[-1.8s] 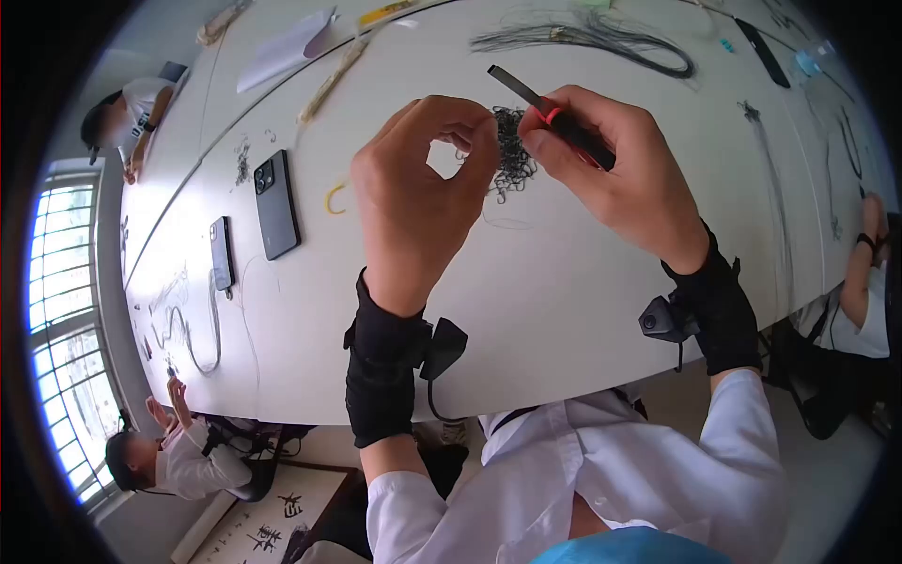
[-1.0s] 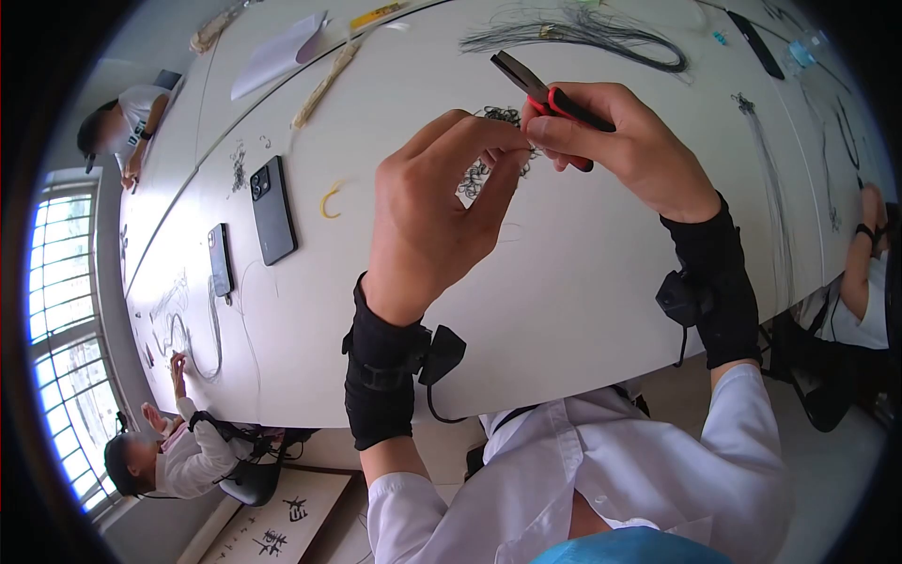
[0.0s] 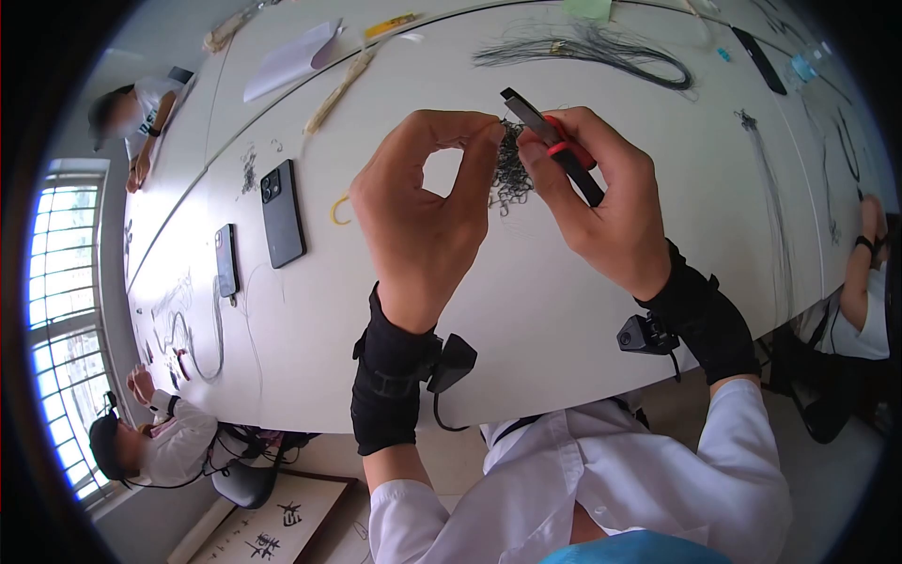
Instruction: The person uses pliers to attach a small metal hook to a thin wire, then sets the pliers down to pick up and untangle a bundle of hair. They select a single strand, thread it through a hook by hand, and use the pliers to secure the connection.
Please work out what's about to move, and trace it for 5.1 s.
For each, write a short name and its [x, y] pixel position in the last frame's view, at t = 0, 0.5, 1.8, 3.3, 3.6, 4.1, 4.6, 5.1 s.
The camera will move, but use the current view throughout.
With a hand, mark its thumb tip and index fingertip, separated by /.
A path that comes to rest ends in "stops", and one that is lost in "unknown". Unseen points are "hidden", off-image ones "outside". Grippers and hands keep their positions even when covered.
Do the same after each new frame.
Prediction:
red and black pliers: [555, 142] [557, 105] [546, 105] [551, 107] [552, 109] [543, 115] [553, 103] [527, 127]
small metal hook: [503, 121] [542, 146] [527, 137] [527, 125] [521, 127] [498, 115] [535, 144] [494, 116]
thin wire strand: [496, 211] [526, 189] [520, 180] [522, 215] [519, 219] [504, 213] [525, 179] [499, 200]
left hand: [483, 139]/[476, 125] [522, 153]/[524, 142] [509, 144]/[508, 135] [512, 136]/[514, 127] [506, 137]/[503, 125] [488, 126]/[480, 120] [518, 151]/[516, 142] [483, 125]/[476, 121]
right hand: [527, 165]/[533, 137] [538, 131]/[544, 127] [528, 122]/[535, 110] [539, 115]/[545, 149] [539, 115]/[543, 150] [519, 135]/[526, 140] [534, 128]/[541, 119] [513, 150]/[516, 132]

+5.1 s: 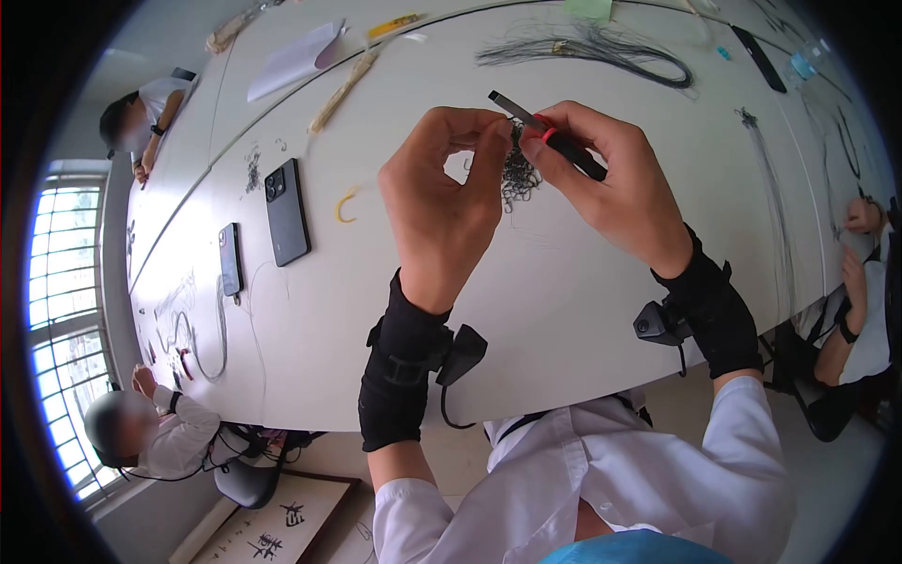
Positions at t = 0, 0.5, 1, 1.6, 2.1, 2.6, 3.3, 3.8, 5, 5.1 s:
red and black pliers: [547, 133] [565, 104] [566, 121] [552, 136] [552, 115] [569, 109] [571, 112] [585, 168] [592, 132] [615, 122]
small metal hook: [512, 120] [544, 140] [545, 144] [533, 134] [522, 125] [549, 147] [557, 158] hidden [513, 143] [504, 137]
thin wire strand: [516, 209] [535, 219] [537, 196] [523, 212] [524, 233] [534, 217] [545, 196] [544, 273] [586, 208] [590, 193]
left hand: [501, 130]/[493, 125] [532, 147]/[526, 139] [529, 152]/[527, 143] [508, 140]/[501, 135] [508, 135]/[504, 133] [534, 155]/[529, 146] [540, 166]/[533, 159] [558, 184]/[552, 168] [496, 154]/[513, 153] [488, 148]/[502, 146]
right hand: [532, 156]/[534, 138] [548, 130]/[548, 130] [557, 139]/[559, 108] [549, 159]/[546, 120] [532, 138]/[531, 137] [547, 134]/[549, 126] [550, 138]/[556, 125] [569, 197]/[561, 192] [573, 148]/[567, 156] [590, 140]/[578, 142]

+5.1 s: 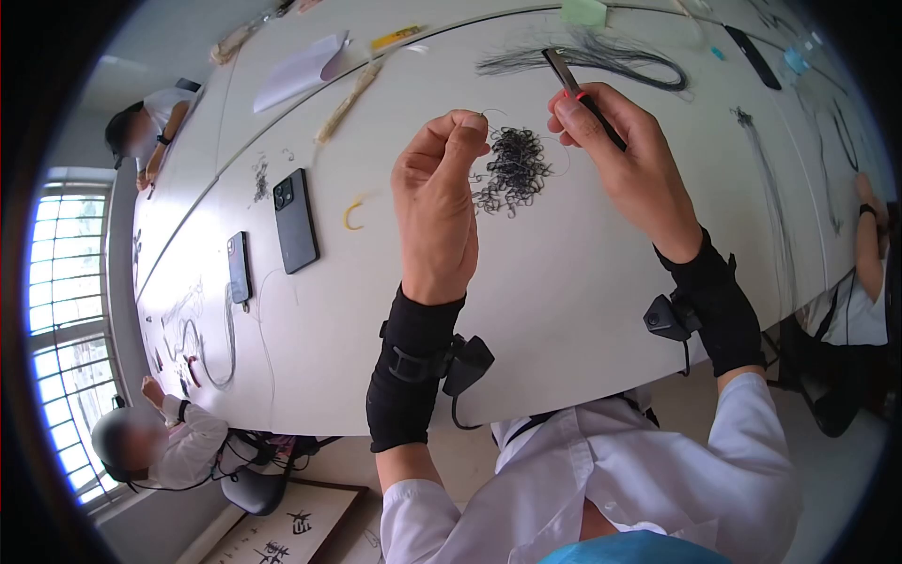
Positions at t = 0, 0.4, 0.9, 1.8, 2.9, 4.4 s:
red and black pliers: [581, 96] [549, 162] [554, 155] [551, 152] [538, 152] [833, 143]
small metal hook: [483, 114] [496, 119] [500, 122] [503, 122] [494, 127] hidden
thin wire strand: [564, 158] [528, 141] [530, 146] [525, 148] [514, 148] [649, 116]
left hand: [471, 124]/[484, 123] [481, 127]/[488, 126] [489, 130]/[498, 130] [485, 128]/[509, 134] [476, 131]/[491, 131] [449, 118]/[461, 126]
right hand: [557, 110]/[553, 119] [552, 145]/[534, 188] [546, 147]/[541, 191] [541, 151]/[537, 180] [529, 155]/[527, 175] [832, 125]/[817, 131]

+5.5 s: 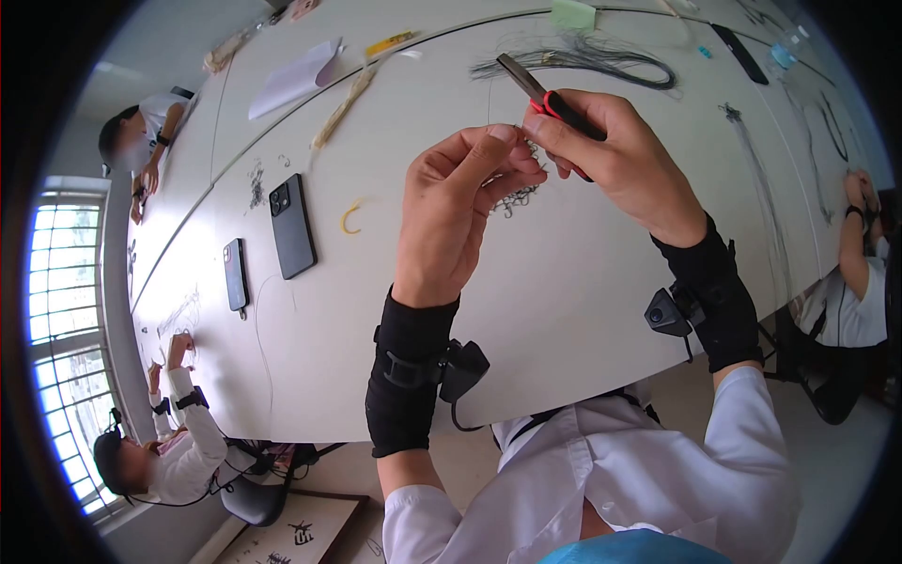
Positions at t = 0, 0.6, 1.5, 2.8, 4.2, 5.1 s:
red and black pliers: [547, 109] [542, 112] [544, 121] [649, 96] [539, 160] [564, 109]
small metal hook: hidden hidden hidden hidden [481, 109] [537, 123]
thin wire strand: [489, 102] [489, 103] [491, 104] [506, 113] hidden hidden
left hand: [493, 129]/[521, 139] [486, 137]/[508, 144] [498, 134]/[517, 148] [469, 118]/[481, 124] [473, 120]/[468, 113] [509, 137]/[530, 129]
right hand: [531, 126]/[535, 144] [527, 125]/[527, 148] [532, 135]/[532, 157] [636, 100]/[653, 97] [543, 133]/[519, 180] [557, 125]/[523, 112]

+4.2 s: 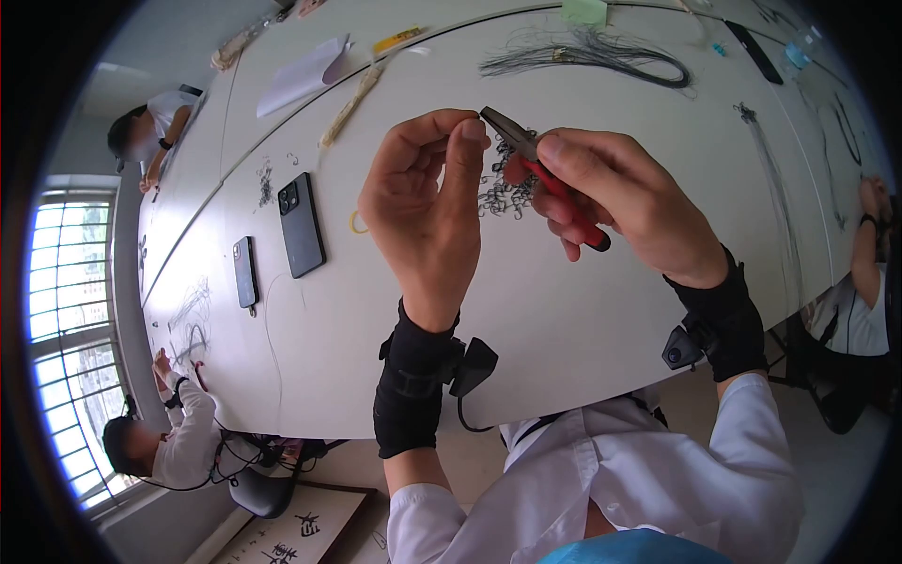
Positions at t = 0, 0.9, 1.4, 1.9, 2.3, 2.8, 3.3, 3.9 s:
red and black pliers: [541, 169] [568, 115] [568, 109] [563, 131] [566, 148] [565, 143] stops
small metal hook: [481, 116] [539, 130] [540, 127] [550, 160] [539, 157] [486, 123] stops
left hand: [472, 127]/[468, 119] [510, 145]/[532, 136] [517, 144]/[532, 128] [545, 172]/[549, 147] [520, 172]/[513, 159] [473, 150]/[472, 134] [475, 142]/[472, 131] [476, 142]/[473, 132]
right hand: [545, 142]/[521, 189] [560, 132]/[526, 118] [561, 126]/[525, 109] [573, 148]/[545, 161] [559, 159]/[558, 181] [564, 150]/[557, 166] [544, 156]/[556, 130] [541, 161]/[551, 123]

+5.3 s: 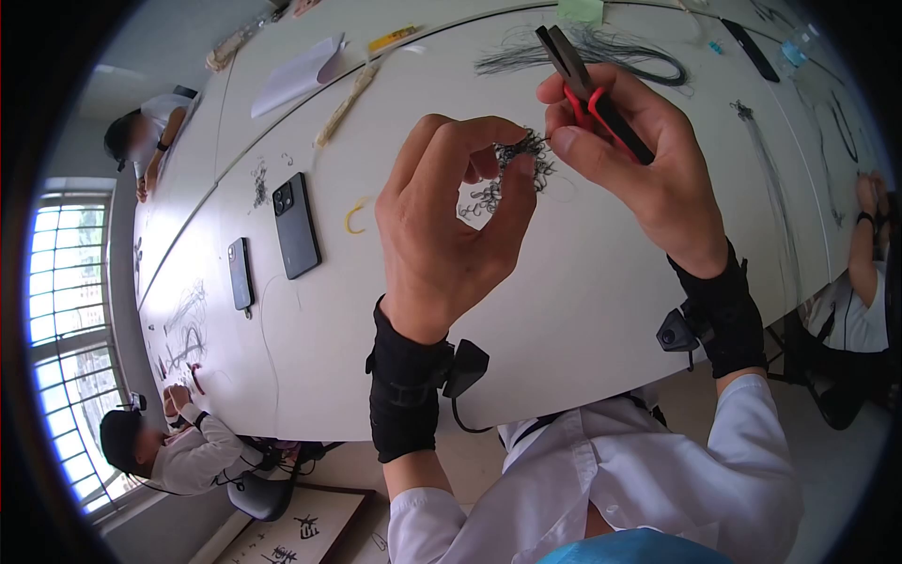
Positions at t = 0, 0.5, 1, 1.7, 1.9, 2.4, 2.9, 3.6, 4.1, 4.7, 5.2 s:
red and black pliers: [591, 97] [587, 106] [606, 123] hidden hidden hidden [760, 100] [705, 144] [667, 159] [682, 172] [682, 172]
thin wire strand: [561, 183] [562, 186] [563, 192] [776, 188] [832, 348] [749, 287] [783, 170] hidden hidden hidden hidden
left hand: [517, 163]/[511, 141] [515, 161]/[513, 151] [520, 170]/[518, 145] [608, 234]/[608, 230] [656, 344]/[662, 338] [517, 368]/[521, 360] [455, 343]/[459, 340] [455, 331]/[462, 328] [456, 332]/[461, 328] [451, 330]/[453, 326] [450, 329]/[454, 324]

